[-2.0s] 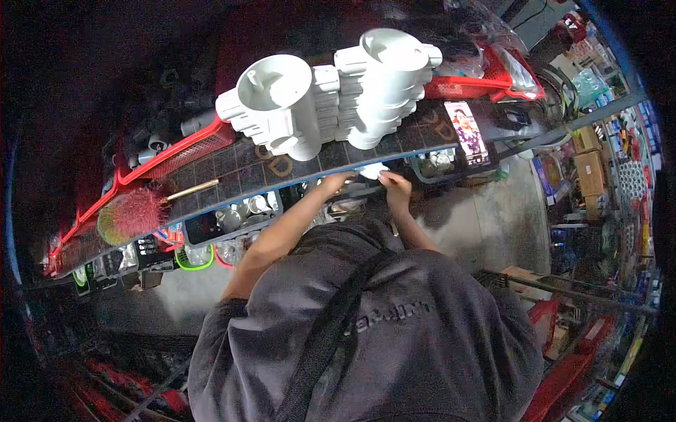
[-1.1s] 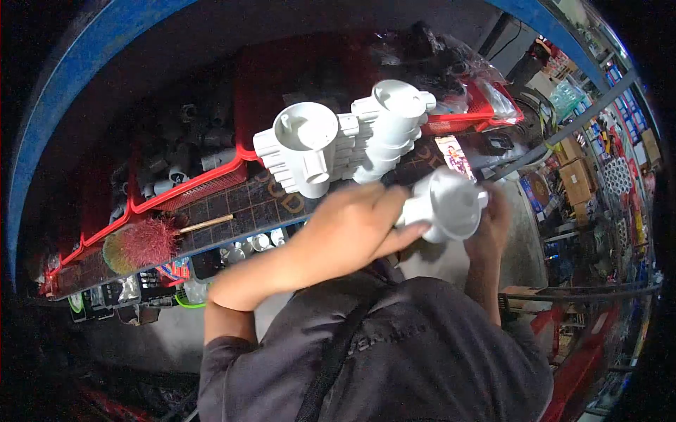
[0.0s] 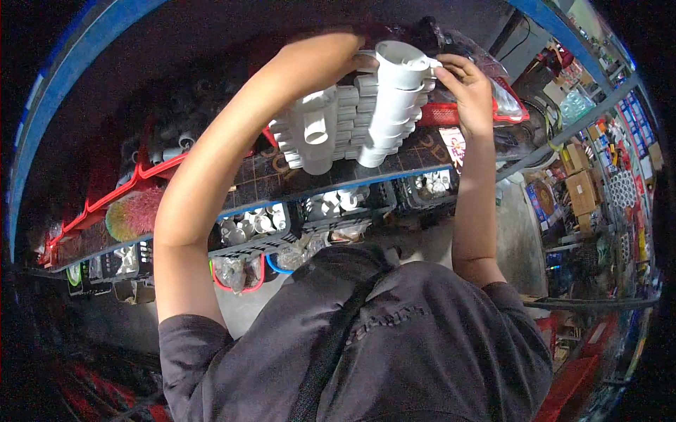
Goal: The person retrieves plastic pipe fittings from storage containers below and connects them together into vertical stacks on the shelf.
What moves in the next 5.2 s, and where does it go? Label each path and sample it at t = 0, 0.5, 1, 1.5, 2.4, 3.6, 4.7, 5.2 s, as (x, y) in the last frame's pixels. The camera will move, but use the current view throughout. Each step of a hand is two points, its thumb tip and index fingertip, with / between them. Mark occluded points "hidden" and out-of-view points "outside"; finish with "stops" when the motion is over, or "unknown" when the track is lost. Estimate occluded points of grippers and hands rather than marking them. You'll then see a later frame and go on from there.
left hand: (374, 63)/(357, 53) (374, 63)/(353, 57) (336, 251)/(341, 244) (332, 216)/(332, 208) (338, 199)/(335, 187) (271, 101)/(252, 69) (271, 105)/(258, 83) (273, 106)/(252, 75)
right hand: (437, 69)/(438, 57) (443, 68)/(445, 54) (401, 223)/(391, 228) (345, 200)/(350, 187) (343, 195)/(347, 183) (364, 72)/(355, 54) (355, 89)/(353, 72) (453, 134)/(469, 132)

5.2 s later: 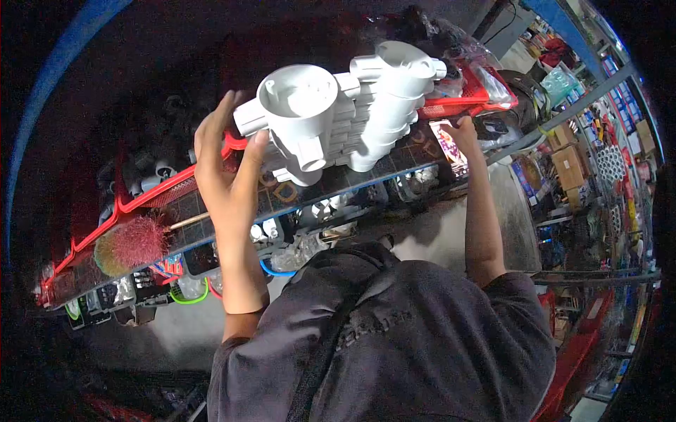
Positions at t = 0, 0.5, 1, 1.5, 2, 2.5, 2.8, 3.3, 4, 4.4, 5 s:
left hand: (258, 134)/(228, 98) (171, 206)/(139, 186) (147, 264)/(121, 245) (150, 319)/(132, 296) (155, 348)/(135, 327) outside/(120, 409) unknown
right hand: (443, 127)/(459, 124) (432, 129)/(454, 116) (472, 122)/(478, 118) (510, 380)/(521, 360) (493, 415)/(504, 402) (551, 402)/(566, 394) (609, 312)/(624, 296) (574, 216)/(578, 195) (475, 255)/(460, 252) (474, 251)/(469, 244) (343, 190)/(340, 189)

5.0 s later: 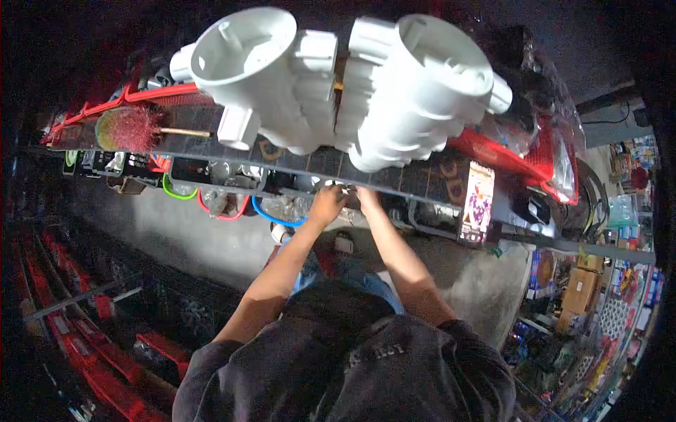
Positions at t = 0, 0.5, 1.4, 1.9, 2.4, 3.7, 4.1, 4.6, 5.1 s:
white round plastic pipe fitting: hidden hidden (321, 258) (233, 214) (217, 153) (235, 131) stops
left hand: (344, 199)/(342, 188) (339, 194)/(334, 188) (296, 265)/(296, 240) (203, 227)/(201, 209) (163, 149)/(162, 131) (199, 144)/(198, 127) (203, 140)/(203, 123) (133, 228)/(141, 231) (102, 255)/(118, 260)
right hand: (352, 176)/(351, 174) (351, 161)/(354, 162) (323, 248)/(325, 239) (226, 235)/(219, 191) (193, 170)/(198, 132) (206, 176)/(219, 153) (207, 177)/(218, 153) (218, 313)/(219, 293) (210, 299)/(212, 282)

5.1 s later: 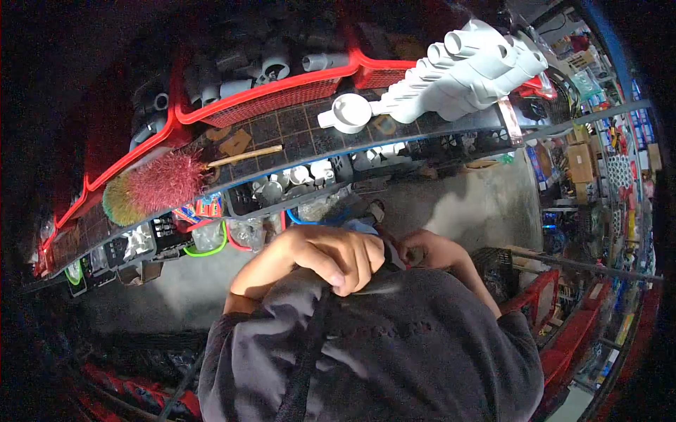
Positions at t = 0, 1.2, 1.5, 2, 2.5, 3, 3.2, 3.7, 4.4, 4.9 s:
white round plastic pipe fitting: hidden hidden (389, 154) (375, 184) (352, 116) (353, 106) (355, 103) stops
left hand: (336, 287)/(334, 288) (368, 169)/(363, 166) (370, 159)/(362, 157) (352, 195)/(350, 175) (329, 139)/(323, 121) (330, 122)/(324, 105) (332, 118)/(324, 101) (336, 119)/(326, 103) (336, 124)/(318, 100) (354, 203)/(353, 192)
right hand: (409, 271)/(400, 256) (380, 153)/(382, 153) (403, 152)/(401, 148) (410, 187)/(410, 180) (373, 143)/(386, 120) (364, 142)/(375, 116) (365, 142)/(376, 115) (366, 142)/(378, 115) (377, 150)/(384, 130) (395, 160)/(396, 152)

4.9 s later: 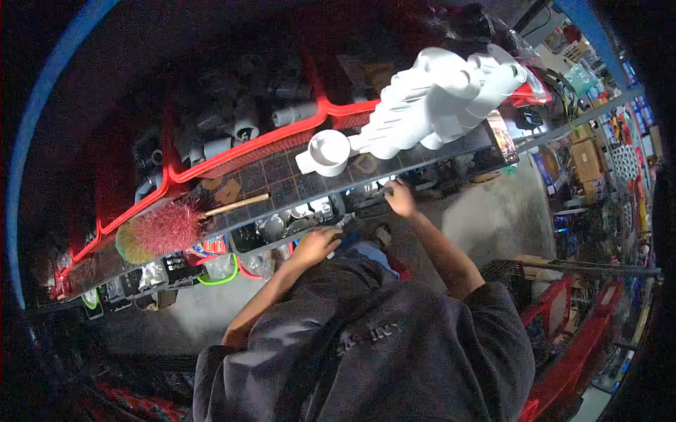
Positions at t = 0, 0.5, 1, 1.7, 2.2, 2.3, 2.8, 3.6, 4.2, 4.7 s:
white round plastic pipe fitting: hidden hidden hidden (391, 183) (374, 220) (367, 225) (329, 232) (329, 204) (319, 161) (324, 152)
left hand: (341, 242)/(342, 230) (382, 204)/(367, 207) (383, 201)/(367, 205) (379, 188)/(367, 190) (365, 218)/(366, 202) (354, 225)/(356, 208) (321, 242)/(307, 214) (293, 221)/(301, 203) (293, 180)/(290, 173) (297, 172)/(294, 166)
right hand: (386, 192)/(386, 184) (388, 187)/(388, 181) (384, 191)/(383, 186) (395, 187)/(390, 178) (389, 233)/(387, 223) (384, 239)/(381, 227) (347, 251)/(355, 235) (355, 226)/(360, 215) (334, 193)/(339, 179) (336, 184)/(341, 170)

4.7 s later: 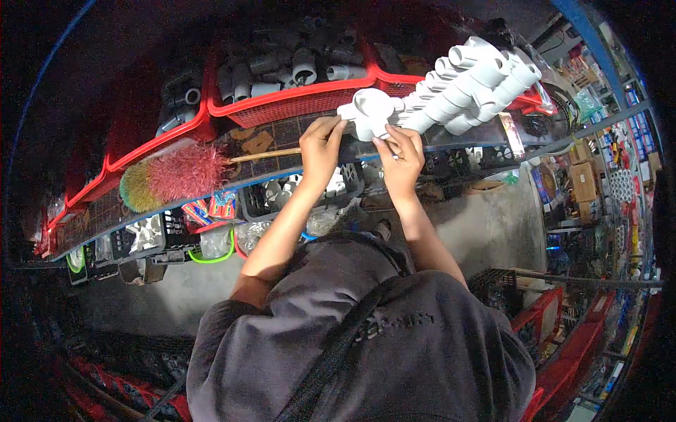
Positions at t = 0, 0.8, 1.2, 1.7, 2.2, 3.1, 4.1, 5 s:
left hand: (343, 124)/(339, 119) (346, 125)/(334, 115) (347, 123)/(336, 115) (340, 170)/(338, 167) (330, 315)/(336, 297) (372, 212)/(370, 210) (400, 174)/(381, 171) (384, 178)/(378, 177)
right hand: (377, 142)/(385, 128) (376, 153)/(394, 128) (370, 150)/(390, 124) (398, 193)/(399, 189) (423, 300)/(411, 291) (414, 187)/(414, 188) (393, 170)/(397, 162) (392, 167)/(396, 156)

